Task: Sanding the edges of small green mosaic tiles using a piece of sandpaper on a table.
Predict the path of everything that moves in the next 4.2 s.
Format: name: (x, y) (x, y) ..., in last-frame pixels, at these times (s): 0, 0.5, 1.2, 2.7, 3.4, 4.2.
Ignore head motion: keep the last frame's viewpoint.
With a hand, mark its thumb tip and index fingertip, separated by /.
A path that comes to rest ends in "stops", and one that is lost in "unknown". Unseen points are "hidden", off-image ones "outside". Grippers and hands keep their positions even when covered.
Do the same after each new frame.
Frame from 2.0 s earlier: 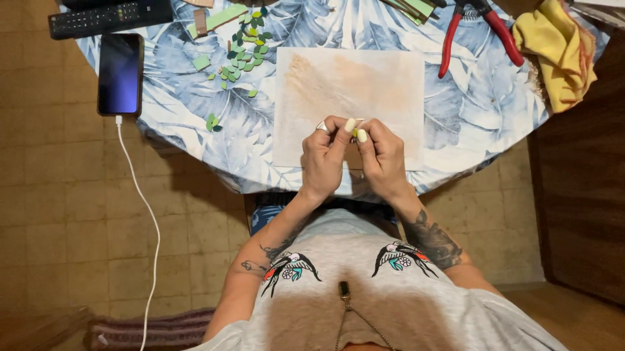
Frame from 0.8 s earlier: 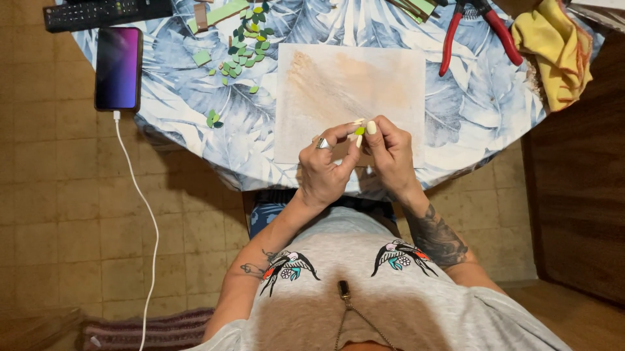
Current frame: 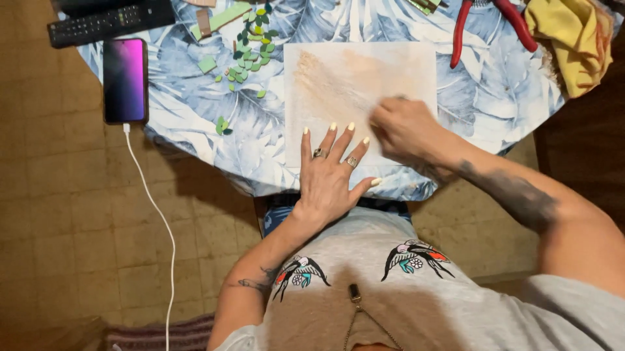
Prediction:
left hand: (377, 178)/(366, 143) (378, 185)/(364, 145) (379, 189)/(363, 145) (366, 142)/(371, 119) (361, 140)/(366, 119) (359, 167)/(354, 144)
right hand: (371, 126)/(379, 123) (389, 138)/(396, 135) (372, 128)/(379, 125) (373, 122)/(371, 142) (377, 129)/(366, 145) (347, 122)/(350, 117)

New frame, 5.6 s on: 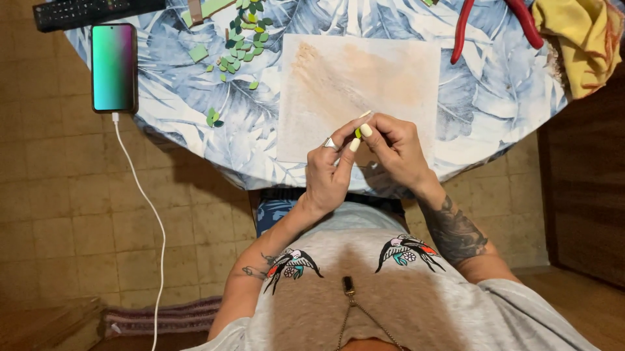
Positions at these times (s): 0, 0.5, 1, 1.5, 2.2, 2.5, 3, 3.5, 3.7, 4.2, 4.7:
small lime-green mosaic tile: (358, 134) hidden hidden hidden hidden (372, 133) (362, 134) (362, 137) (362, 138) (360, 138) hidden
left hand: (350, 141)/(362, 115) (358, 147)/(359, 119) (354, 164)/(354, 134) (361, 166)/(353, 136) (363, 170)/(354, 140) (360, 151)/(366, 117) (360, 146)/(368, 111) (357, 150)/(368, 120) (357, 149)/(367, 121) (357, 151)/(367, 124) (360, 170)/(361, 142)
right hand: (359, 124)/(364, 147) (369, 136)/(373, 145) (322, 76)/(332, 83) (394, 141)/(399, 140) (411, 140)/(415, 134) (375, 132)/(374, 145) (365, 130)/(361, 142) (348, 127)/(351, 148) (366, 129)/(360, 151) (366, 133)/(363, 156) (328, 43)/(338, 50)

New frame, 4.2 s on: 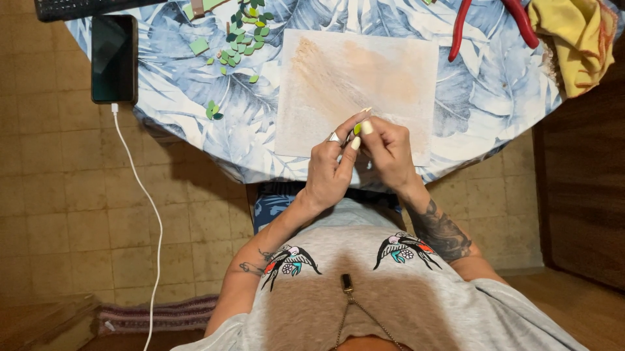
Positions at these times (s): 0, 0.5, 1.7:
small lime-green mosaic tile: (357, 129) hidden (366, 119)
left hand: (354, 142)/(364, 114) (357, 162)/(359, 135) (357, 128)/(370, 100)
right hand: (363, 124)/(360, 148) (327, 37)/(337, 44) (371, 118)/(370, 136)

